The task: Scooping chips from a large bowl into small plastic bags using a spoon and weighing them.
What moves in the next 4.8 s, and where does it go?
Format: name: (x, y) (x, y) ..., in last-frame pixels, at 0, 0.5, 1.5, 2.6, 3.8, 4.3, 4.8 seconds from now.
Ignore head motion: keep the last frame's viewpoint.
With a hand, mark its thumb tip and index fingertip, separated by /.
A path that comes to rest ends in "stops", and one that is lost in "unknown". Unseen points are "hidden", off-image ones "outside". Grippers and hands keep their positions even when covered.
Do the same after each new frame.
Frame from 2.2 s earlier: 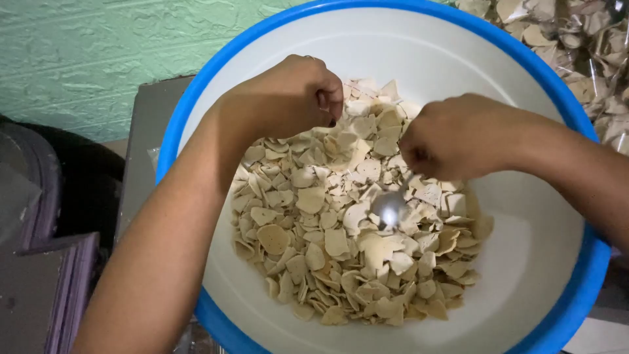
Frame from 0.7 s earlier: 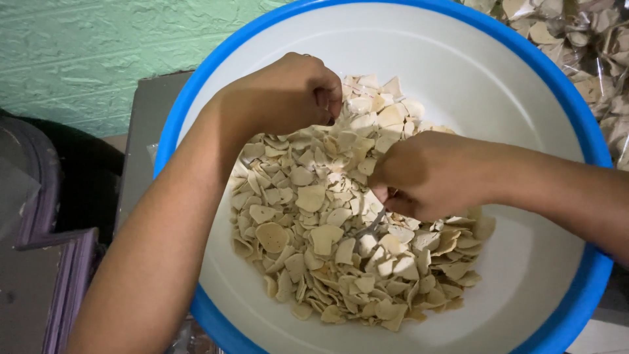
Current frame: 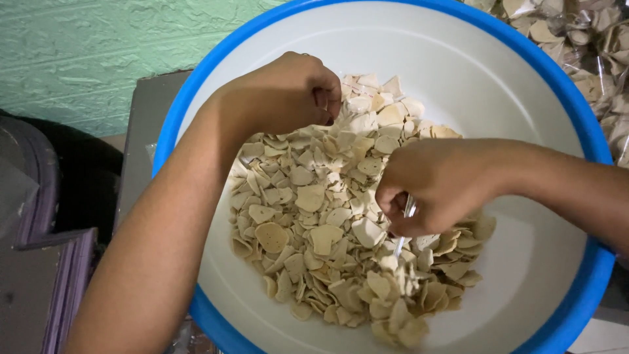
metal spoon: (401, 242) (418, 113) (392, 72) (373, 232) (421, 81) (382, 94) (366, 132)
small clear plastic bag: (337, 131) (341, 134) (343, 137) (334, 139) (346, 141) (342, 141) (337, 150)
left hand: (322, 120)/(331, 120) (329, 123)/(340, 126) (333, 129)/(344, 128) (324, 126)/(332, 125) (344, 131)/(351, 134) (336, 134)/(343, 137) (326, 131)/(336, 136)
right hand: (403, 227)/(417, 228) (444, 76)/(472, 86) (449, 54)/(440, 49) (392, 221)/(380, 218) (459, 53)/(476, 49) (428, 69)/(425, 72) (402, 112)/(399, 109)

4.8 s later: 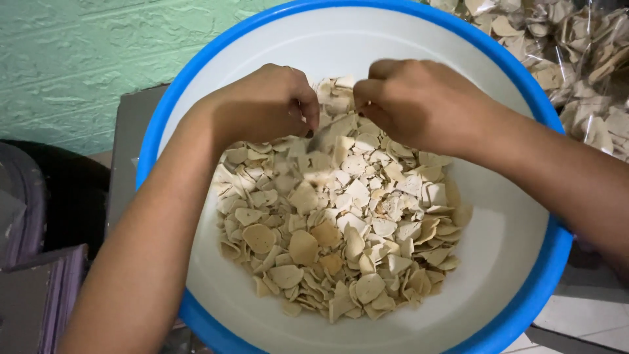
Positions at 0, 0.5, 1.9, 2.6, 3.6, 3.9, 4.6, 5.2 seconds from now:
metal spoon: (336, 128) (366, 77) (352, 199) (371, 83) outside outside (552, 38) (572, 68)
small clear plastic bag: (310, 148) (314, 135) (311, 140) (318, 138) (393, 56) (403, 52) outside (552, 108)
left hand: (297, 130)/(308, 134) (292, 124)/(298, 137) (297, 122)/(310, 126) (315, 130)/(324, 130) (390, 119)/outside (393, 124)/(398, 22) (319, 46)/outside (271, 68)/(231, 39)
right hand: (368, 106)/(366, 104) (416, 58)/(416, 54) (365, 174)/(373, 176) (416, 61)/(421, 61) outside/(427, 19) outside outside (572, 102)/(566, 108)

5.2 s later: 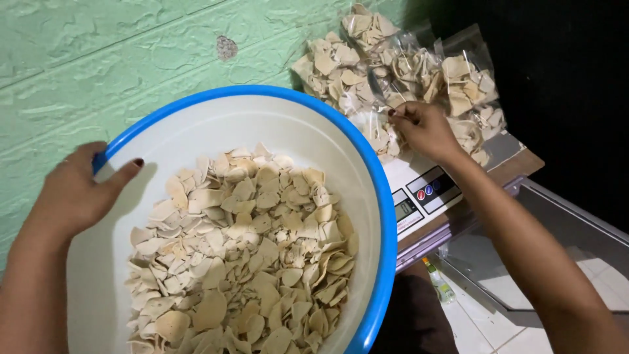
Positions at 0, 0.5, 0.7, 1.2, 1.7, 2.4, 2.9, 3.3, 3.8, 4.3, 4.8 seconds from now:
metal spoon: (381, 98) (415, 80) (430, 74) (447, 75) (391, 106) (404, 56) (375, 81) (364, 51) (368, 176) (378, 161) (364, 174)
small clear plastic bag: (375, 132) (383, 138) (383, 138) (383, 138) (382, 140) (381, 61) (359, 72) (330, 61) stops
left hand: (135, 167)/(95, 152) (149, 191)/(103, 153) (151, 191)/(104, 154) (149, 192)/(101, 156) (149, 192)/(102, 158) (151, 193)/(105, 155) (151, 190)/(106, 152) (150, 188)/(106, 147) outside outside/(70, 337) outside/(74, 335)
right hand: (394, 122)/(392, 127) (422, 104)/(409, 105) (431, 98)/(419, 103) (433, 105)/(413, 100) (392, 133)/(394, 132) (408, 65)/(402, 56) (385, 90)/(386, 75) (366, 78)/(367, 75) (360, 192)/(338, 181) (367, 169)/(350, 166) (352, 187)/(332, 179)

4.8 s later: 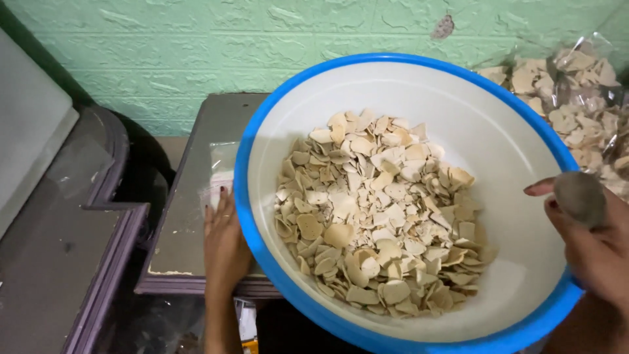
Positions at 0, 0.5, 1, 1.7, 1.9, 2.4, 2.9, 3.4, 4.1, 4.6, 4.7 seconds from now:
metal spoon: (584, 205) (572, 219) (557, 224) (478, 24) (480, 41) (460, 63) (470, 70) (459, 72) (441, 89) (416, 130) (413, 132)
small clear plastic bag: (221, 182) (220, 212) (210, 209) (436, 33) (446, 43) (431, 72) (429, 83) (429, 100) (436, 104) (435, 112) (434, 112)
left hand: (256, 220)/(247, 188) (209, 227)/(200, 193) (195, 225)/(191, 196) (405, 19)/(441, 17) (419, 9)/(441, 15) (396, 101)/(417, 66) (393, 101)/(401, 72) (400, 118)/(407, 101) (403, 124)/(399, 112) (409, 129)/(415, 114) (414, 124)/(415, 114)
right hand: (556, 210)/(536, 192) (552, 215)/(541, 208) (548, 214)/(531, 213) (457, 69)/(449, 52) (447, 81)/(449, 88) (447, 97)/(454, 103) (444, 107)/(445, 110) (437, 113)/(440, 117) (443, 121)/(433, 127) (434, 141)/(434, 131) (436, 136)/(434, 124)

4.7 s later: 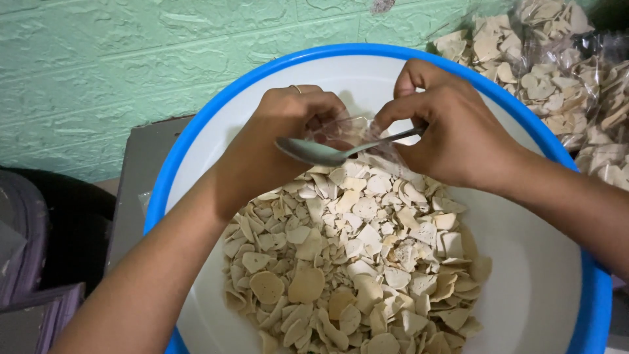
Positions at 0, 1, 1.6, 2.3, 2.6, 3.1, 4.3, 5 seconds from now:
metal spoon: (354, 150) (371, 176) (373, 206) (398, 131) (382, 167) (367, 199) (374, 154) (397, 147)
small clear plastic bag: (360, 143) (351, 142) (346, 155) (320, 118) (322, 127) (324, 136) (296, 131) (328, 153)
left hand: (348, 146)/(346, 134) (310, 147)/(336, 113) (347, 184)/(364, 137) (311, 119)/(309, 108) (315, 125)/(312, 122) (316, 131)/(323, 131) (291, 95)/(263, 128) (308, 146)/(335, 133)
right hand: (383, 150)/(376, 137) (393, 162)/(359, 109) (380, 165)/(358, 148) (439, 124)/(432, 126) (404, 158)/(404, 163) (385, 189)/(383, 192) (415, 129)/(403, 136) (412, 155)/(416, 145)

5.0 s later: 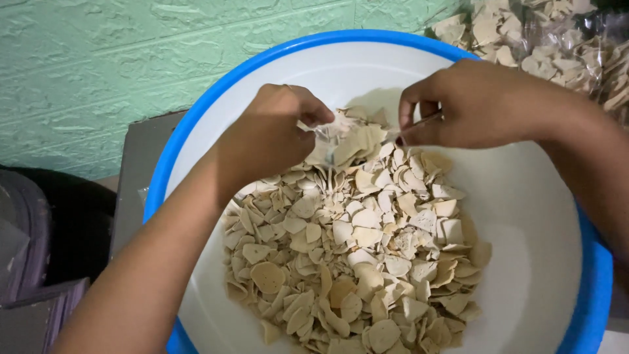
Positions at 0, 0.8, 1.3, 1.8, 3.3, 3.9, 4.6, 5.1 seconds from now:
metal spoon: (393, 134) (386, 115) (366, 156) (352, 182) (383, 146) (364, 194) (371, 229) (381, 191)
small clear plastic bag: (322, 143) (312, 140) (311, 129) (315, 136) (310, 138) (306, 139) (305, 139) (313, 147)
left hand: (302, 136)/(329, 121) (283, 121)/(304, 115) (274, 109)/(308, 92) (287, 121)/(306, 104) (267, 127)/(307, 111) (265, 130)/(306, 110) (264, 132)/(308, 110) (290, 138)/(325, 117)
right hand: (409, 141)/(412, 131) (437, 111)/(420, 112) (401, 147)/(396, 155) (385, 172)/(380, 177) (427, 126)/(423, 131) (391, 182)/(387, 185) (390, 219)/(382, 225) (402, 197)/(397, 196)

